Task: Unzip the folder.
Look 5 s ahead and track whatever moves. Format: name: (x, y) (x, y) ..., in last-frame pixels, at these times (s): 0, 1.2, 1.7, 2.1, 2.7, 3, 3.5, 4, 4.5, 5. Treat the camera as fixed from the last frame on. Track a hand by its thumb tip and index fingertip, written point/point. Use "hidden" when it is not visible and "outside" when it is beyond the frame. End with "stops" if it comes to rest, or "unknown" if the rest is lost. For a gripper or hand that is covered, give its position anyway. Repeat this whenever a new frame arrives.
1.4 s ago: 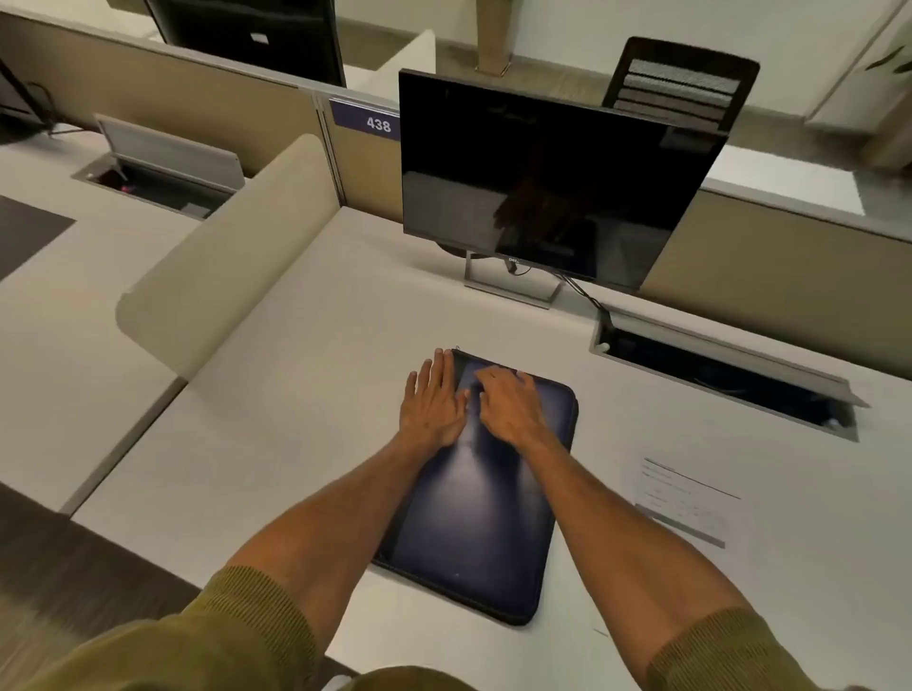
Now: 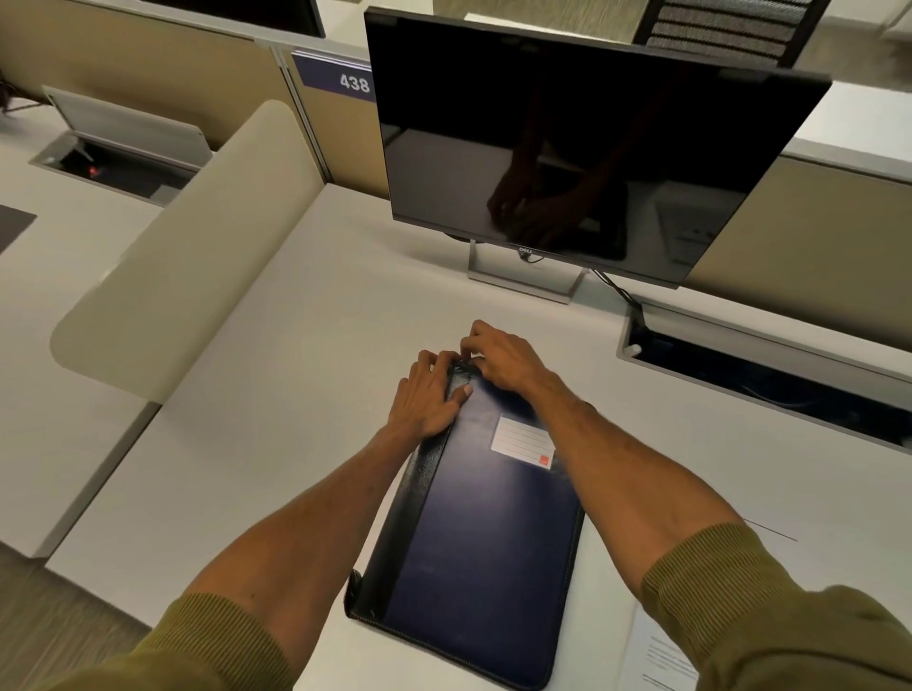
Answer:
left hand: (470, 385)/(457, 361) (462, 367)/(473, 372) (466, 365)/(476, 373) (436, 365)/(445, 366) (495, 386)/(491, 360) (563, 409)/(571, 389) (564, 412)/(565, 399) (557, 402)/(562, 391) (568, 436)/(580, 408) (536, 530)/(570, 508)
right hand: (474, 358)/(469, 356) (492, 360)/(489, 365) (495, 360)/(493, 366) (560, 386)/(556, 391) (595, 413)/(591, 413) (600, 416)/(592, 413) (605, 432)/(599, 433) (599, 471)/(589, 472) (580, 549)/(570, 543) (566, 551)/(570, 532)

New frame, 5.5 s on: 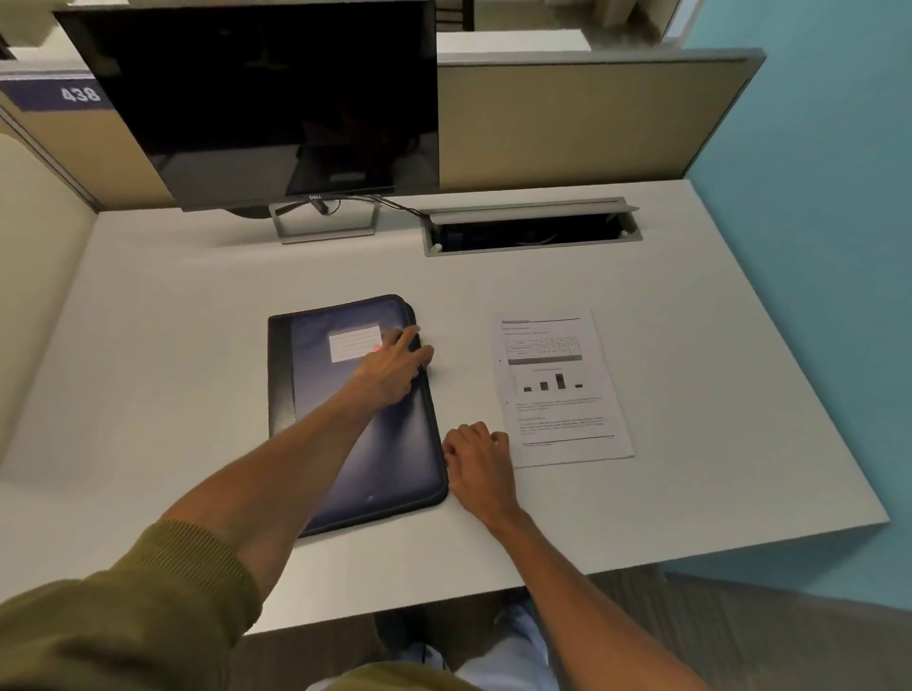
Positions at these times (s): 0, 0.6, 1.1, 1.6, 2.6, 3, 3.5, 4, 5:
navy blue zippered folder: (355, 410) (352, 409) (355, 407) (348, 403) (351, 392) (352, 388) (349, 395) stops
left hand: (401, 373)/(419, 358) (428, 446)/(442, 425) (430, 439)/(445, 415) (423, 437)/(436, 413) (443, 436)/(461, 415) (444, 433)/(462, 415) (358, 433)/(368, 393) (317, 476)/(283, 421) (301, 473)/(275, 465)
right hand: (456, 449)/(450, 450) (454, 449)/(451, 448) (454, 491)/(455, 488) (398, 507)/(404, 503) (429, 470)/(436, 466) (365, 498)/(370, 498) (359, 503)/(365, 502) (341, 516)/(344, 513) (311, 528)/(320, 518)

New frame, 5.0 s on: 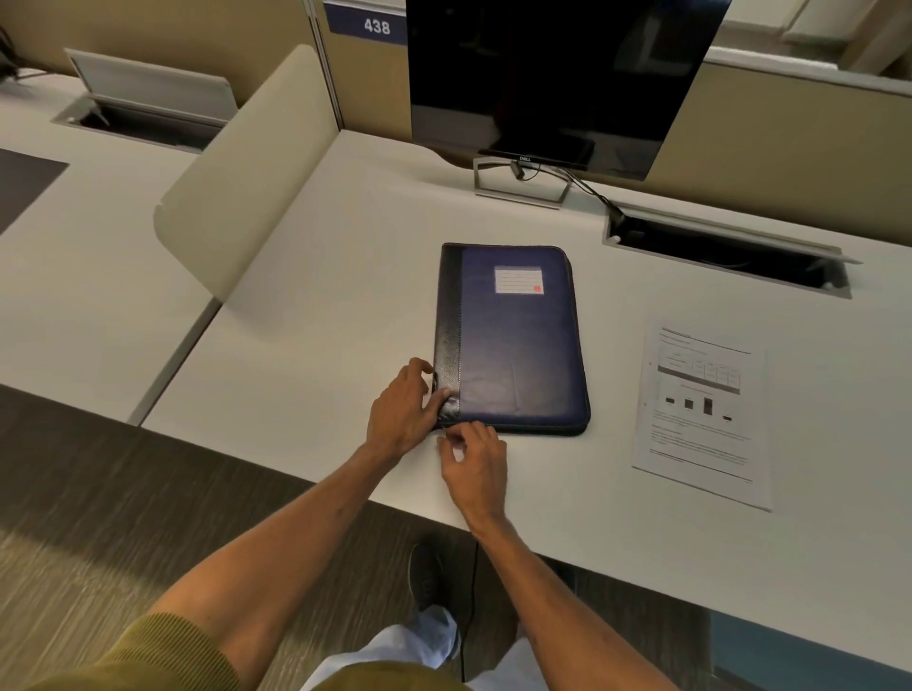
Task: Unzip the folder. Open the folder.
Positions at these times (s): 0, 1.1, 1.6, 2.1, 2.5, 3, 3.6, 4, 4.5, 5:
navy blue zippered folder: (510, 336) (505, 334) (510, 336) (515, 334) (514, 332) (513, 338) (543, 348) (520, 345) (469, 333) (463, 338)
left hand: (450, 385)/(428, 372) (447, 434)/(438, 435) (412, 430)/(400, 431) (421, 419)/(407, 409) (458, 377)/(446, 361) (479, 355)/(462, 342) (482, 344)/(479, 342) (504, 250)/(495, 264) (382, 263)/(370, 226) (374, 303)/(352, 269)
right hand: (442, 435)/(449, 431) (460, 435)/(426, 399) (464, 430)/(435, 399) (467, 425)/(447, 391) (555, 372)/(551, 353) (581, 378)/(596, 374) (632, 345)/(620, 369) (554, 259)/(528, 292) (433, 333)/(434, 305) (490, 394)/(506, 359)

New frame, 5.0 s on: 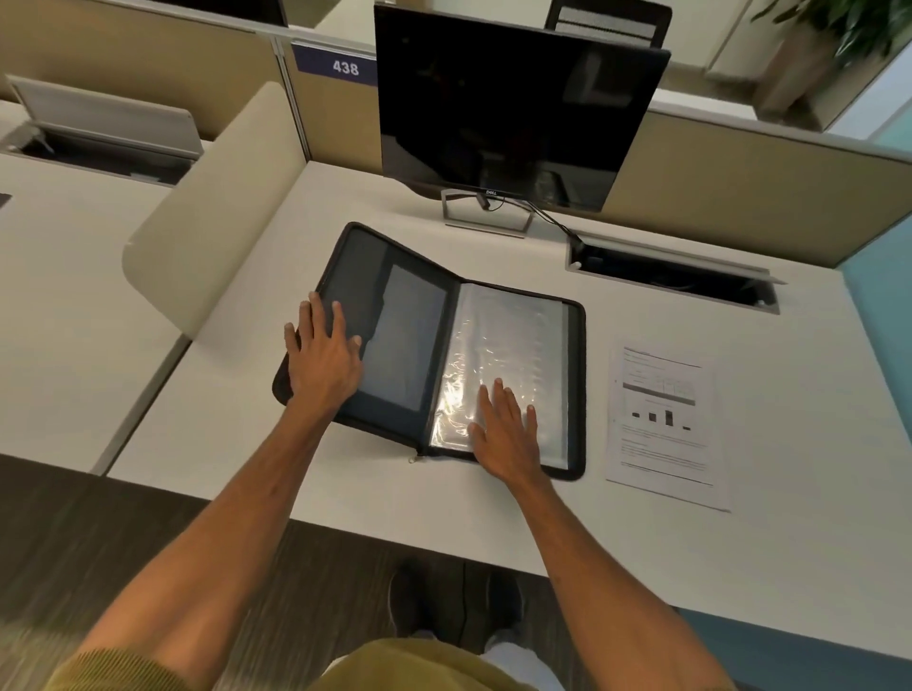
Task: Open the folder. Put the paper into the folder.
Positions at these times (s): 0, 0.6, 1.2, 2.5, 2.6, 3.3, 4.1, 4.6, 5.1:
printed paper with bar chart: (664, 419) (664, 419) (664, 419) (694, 362) (705, 349) (691, 336) (567, 327) (567, 269) (579, 226)
left hand: (357, 337)/(333, 304) (418, 370)/(384, 338) (620, 390)/(590, 354) (680, 346)/(665, 337) (692, 330)/(676, 314) (666, 335)/(657, 321) (536, 312)/(537, 306) (473, 299)/(483, 285) (502, 312)/(502, 289)
right hand: (473, 420)/(486, 385) (500, 417)/(507, 381) (660, 423)/(672, 391) (745, 374)/(736, 366) (752, 364)/(748, 352) (732, 367)/(730, 352) (615, 320)/(607, 320) (612, 267)/(611, 266) (625, 228)/(620, 230)

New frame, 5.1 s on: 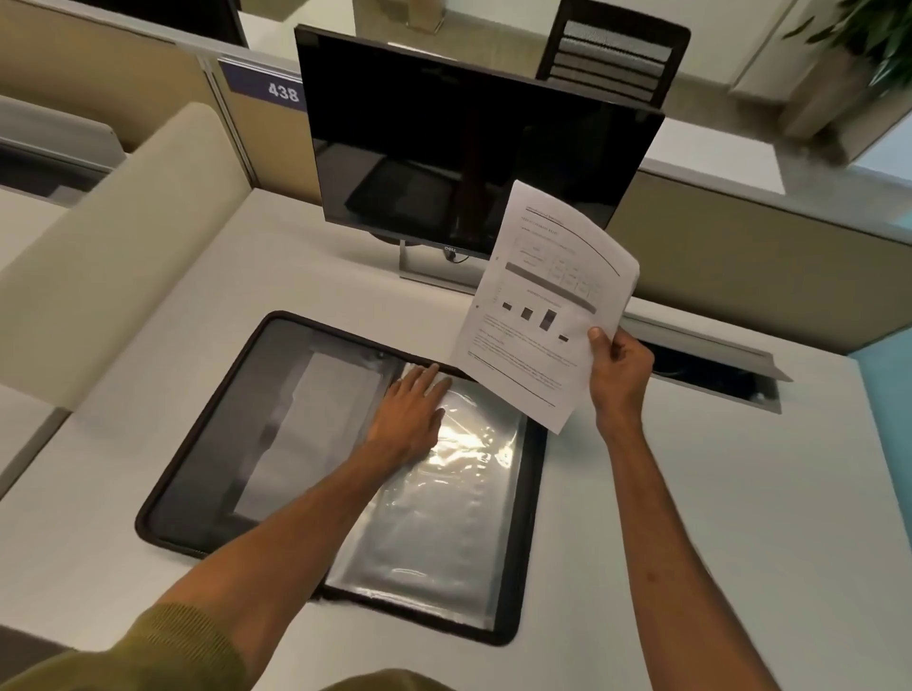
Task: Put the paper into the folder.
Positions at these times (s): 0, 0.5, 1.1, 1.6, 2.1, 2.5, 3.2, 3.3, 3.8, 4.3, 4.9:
printed paper with bar chart: (540, 313) (522, 309) (495, 291) (478, 297) (496, 306) (505, 307) (507, 318) (503, 321) stops
left hand: (442, 407)/(448, 374) (444, 415)/(446, 398) (454, 415)/(469, 396) (466, 417)/(484, 395) (473, 415)/(479, 402) (480, 420)/(490, 408) (467, 407)/(471, 396) (469, 403)/(470, 395) (442, 385)/(437, 377) (439, 385)/(434, 375) (420, 361)/(417, 348)
right hand: (592, 328)/(588, 325) (576, 323)/(570, 318) (547, 308)/(542, 303) (527, 317)/(522, 312) (543, 327)/(541, 320) (549, 328)/(546, 325) (550, 339)/(548, 333) (548, 340)/(546, 334) (546, 344)/(545, 340) (545, 341)/(542, 336) (525, 350)/(530, 335)

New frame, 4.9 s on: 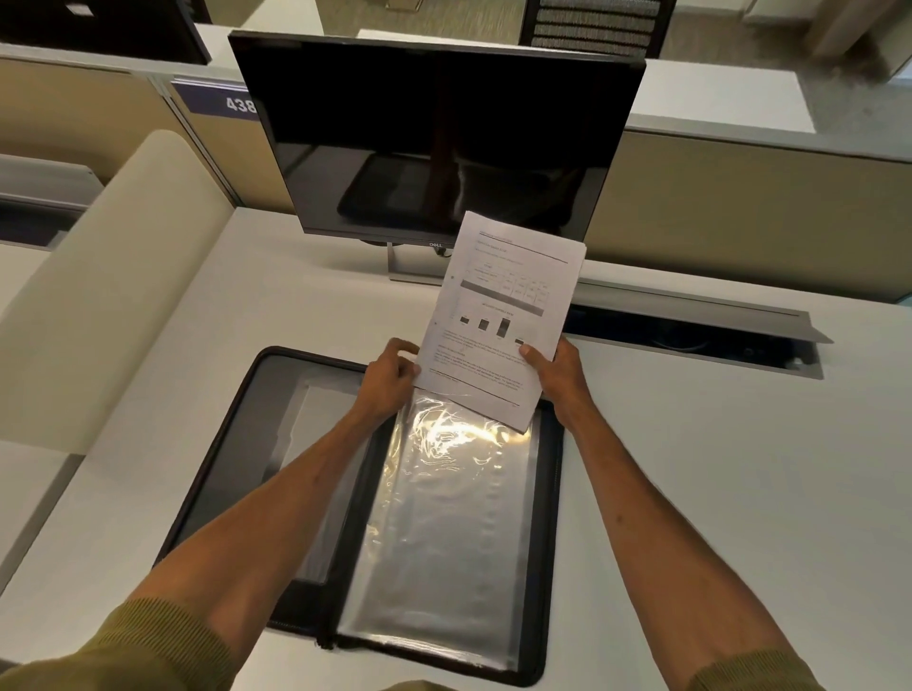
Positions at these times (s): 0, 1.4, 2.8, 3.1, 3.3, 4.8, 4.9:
printed paper with bar chart: (496, 322) (497, 314) (485, 368) (484, 373) (479, 402) (449, 498) (449, 500)
left hand: (413, 369)/(410, 355) (415, 385)/(417, 379) (452, 418)/(457, 400) (456, 403)/(456, 391) (458, 396)/(455, 390) stops
right hand: (521, 346)/(526, 329) (523, 340)/(529, 324) (515, 353)/(517, 343) (533, 336)/(532, 324) (533, 370)/(530, 357) (495, 391)/(495, 398) (484, 398)/(496, 400)

